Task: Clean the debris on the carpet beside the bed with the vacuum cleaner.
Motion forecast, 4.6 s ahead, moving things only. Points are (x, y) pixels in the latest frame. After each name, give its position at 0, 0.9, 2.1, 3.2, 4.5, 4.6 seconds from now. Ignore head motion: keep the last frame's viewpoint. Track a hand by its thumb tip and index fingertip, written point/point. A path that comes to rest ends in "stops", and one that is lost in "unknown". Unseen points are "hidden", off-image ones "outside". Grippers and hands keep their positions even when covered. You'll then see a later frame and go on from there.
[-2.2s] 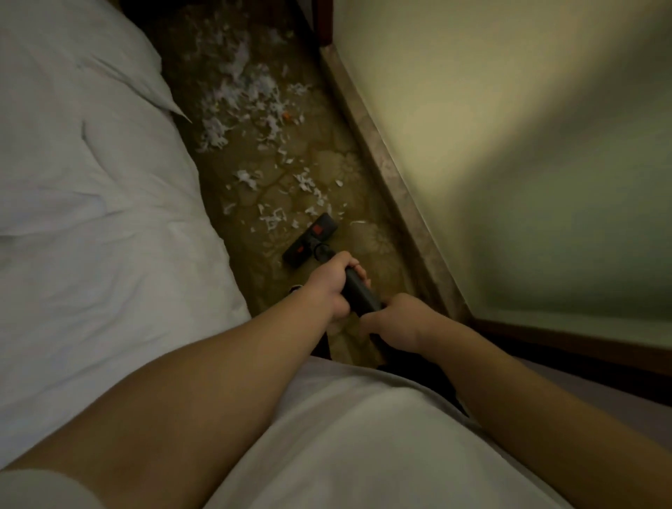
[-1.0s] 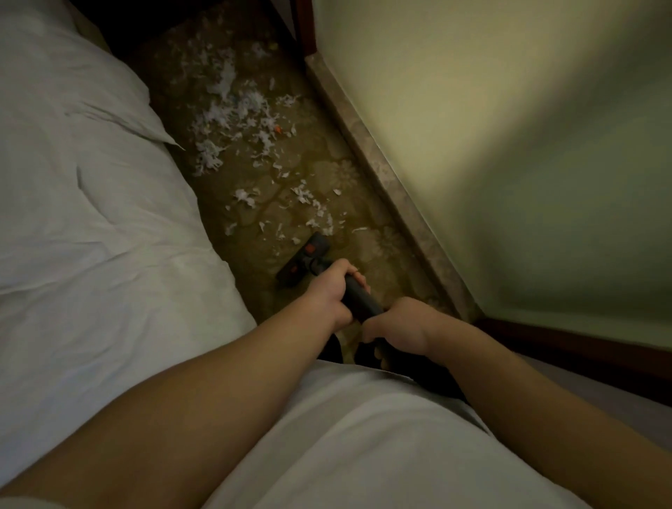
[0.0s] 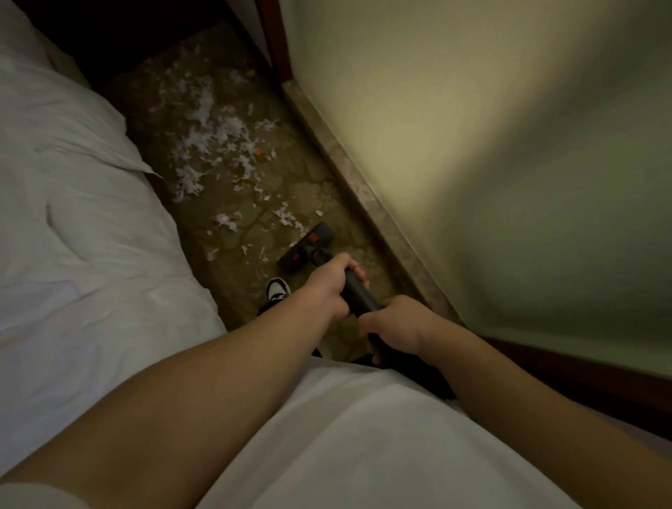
black vacuum cleaner wand with floor nozzle: (356, 292) (151, 199) (380, 224) (139, 92) (142, 86) (134, 62)
left hand: (360, 267)/(356, 270) (164, 183)/(158, 188) (386, 207)/(382, 208) (161, 89)/(148, 83) (170, 82)/(155, 75) (161, 60)/(147, 52)
right hand: (354, 331)/(364, 339) (145, 222)/(161, 233) (385, 255)/(390, 269) (125, 110)/(129, 123) (110, 93)/(130, 113) (104, 68)/(119, 87)

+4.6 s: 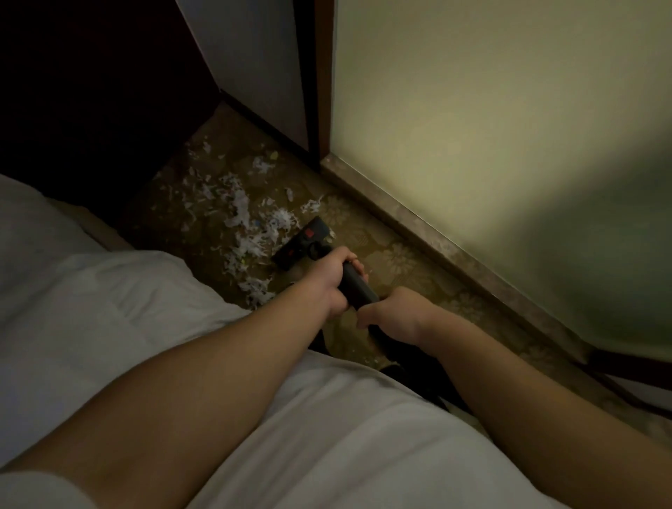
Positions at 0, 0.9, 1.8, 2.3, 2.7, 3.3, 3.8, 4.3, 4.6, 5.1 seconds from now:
black vacuum cleaner wand with floor nozzle: (355, 285) (182, 139) (374, 238) (343, 237) (222, 217) (246, 242) (371, 302) (342, 336) (279, 328) (283, 314)
left hand: (359, 261)/(353, 264) (195, 114)/(198, 128) (372, 212)/(370, 224) (339, 209)/(339, 220) (222, 195)/(224, 205) (240, 218)/(245, 229) (353, 272)/(358, 281) (328, 299)/(328, 310) (266, 294)/(271, 306) (273, 281)/(273, 291)
right hand: (355, 319)/(368, 329) (158, 165)/(176, 177) (374, 269)/(381, 285) (348, 266)/(358, 279) (226, 245)/(233, 254) (259, 271)/(268, 279) (397, 336)/(406, 342) (358, 375)/(370, 382) (289, 365)/(303, 364) (288, 350)/(303, 354)

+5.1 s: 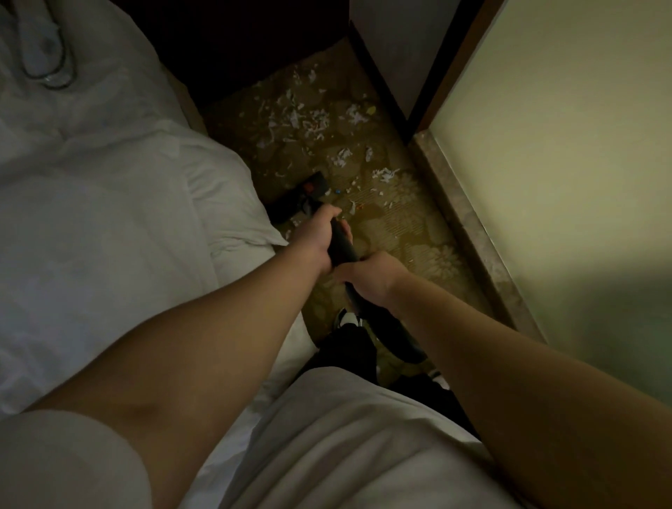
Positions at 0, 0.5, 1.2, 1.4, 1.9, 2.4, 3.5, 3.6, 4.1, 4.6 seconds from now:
black vacuum cleaner wand with floor nozzle: (341, 247) (455, 320) (617, 493) (620, 498) (540, 386) (493, 317) outside outside outside outside
left hand: (343, 214)/(339, 223) (457, 283)/(453, 291) (611, 446)/(612, 453) (612, 449)/(611, 457) (536, 342)/(535, 350) (496, 282)/(489, 283) outside outside outside outside
right hand: (335, 279)/(344, 290) (455, 361)/(458, 374) outside outside (541, 429)/(541, 438) (491, 354)/(497, 371) outside outside outside outside

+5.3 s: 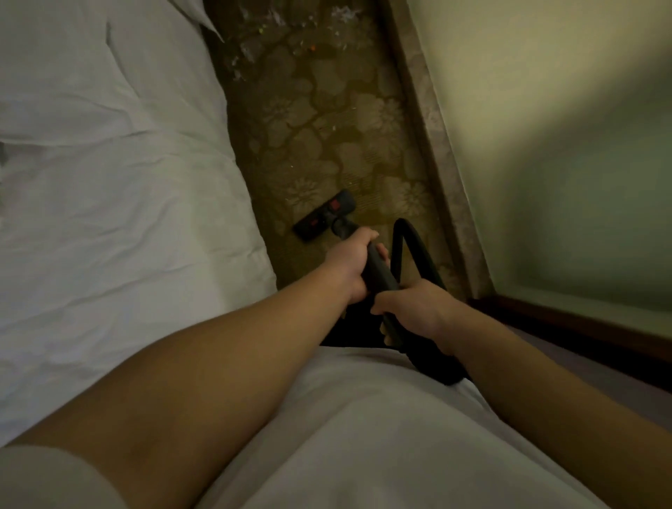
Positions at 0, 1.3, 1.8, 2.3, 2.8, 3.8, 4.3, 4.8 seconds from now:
black vacuum cleaner wand with floor nozzle: (378, 273) (352, 218) (344, 128) (267, 118) (321, 143) (382, 17) outside outside
left hand: (381, 238)/(382, 243) (364, 185)/(361, 194) (344, 105)/(342, 110) (272, 101)/(268, 102) (339, 125)/(332, 129) (394, 1)/(392, 5) outside outside
right hand: (373, 310)/(379, 316) (339, 249)/(343, 264) (340, 150)/(352, 165) (270, 137)/(280, 142) (300, 164)/(312, 183) (367, 20)/(370, 50) outside outside

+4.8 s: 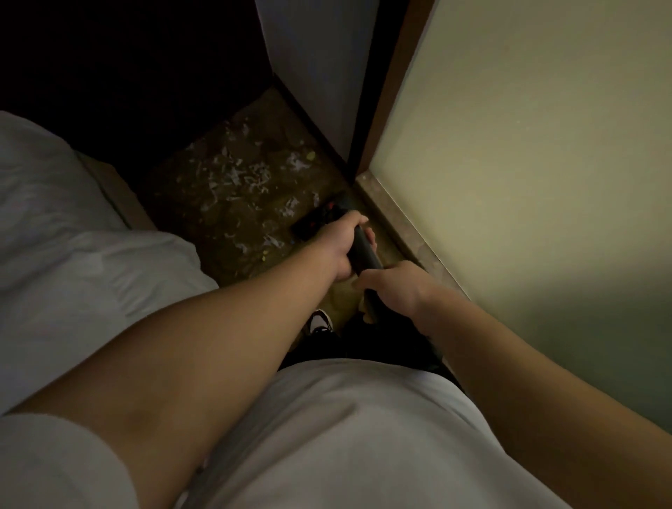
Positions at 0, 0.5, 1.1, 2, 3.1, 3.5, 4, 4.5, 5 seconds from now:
black vacuum cleaner wand with floor nozzle: (362, 253) (311, 148) (213, 78) (200, 45) (329, 132) (309, 119) (270, 82) (185, 72) (125, 88)
left hand: (368, 222)/(365, 231) (311, 123)/(314, 134) (221, 66)/(217, 67) (216, 35)/(209, 38) (339, 117)/(337, 124) (320, 108)/(317, 114) (282, 73)/(276, 72) (194, 57)/(189, 57) (129, 72)/(128, 74)
right hand: (354, 284)/(362, 298) (307, 165)/(319, 182) (206, 97)/(211, 100) (185, 60)/(191, 68) (318, 141)/(325, 157) (296, 124)/(304, 143) (250, 92)/(262, 113) (186, 94)/(187, 89) (123, 108)/(131, 110)

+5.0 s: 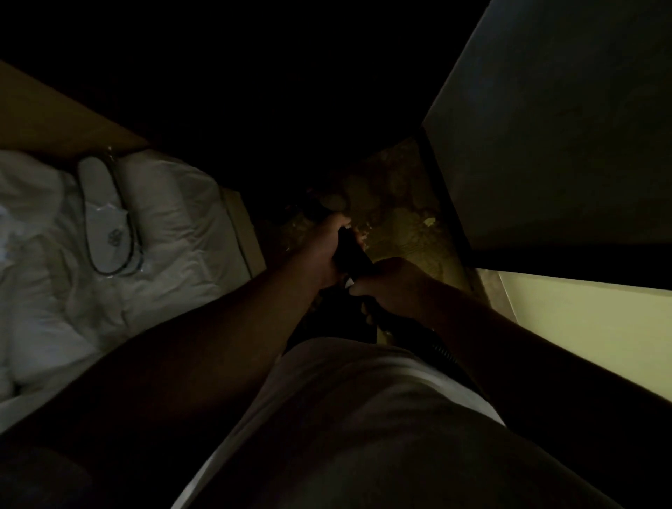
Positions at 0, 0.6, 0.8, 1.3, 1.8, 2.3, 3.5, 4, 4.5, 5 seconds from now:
black vacuum cleaner wand with floor nozzle: (352, 256) (362, 300) (400, 327) (508, 419) (479, 489) (376, 481) outside outside outside (416, 498)
left hand: (352, 225)/(354, 234) (357, 268)/(357, 278) (392, 292)/(397, 303) (488, 372)/(497, 390) (469, 434)/(474, 458) (368, 430)/(367, 447) outside outside outside (413, 449)/(415, 466)
right hand: (350, 288)/(359, 295) (368, 338)/(380, 343) (405, 361)/(419, 366) (520, 476)/(525, 474) outside outside outside outside outside outside

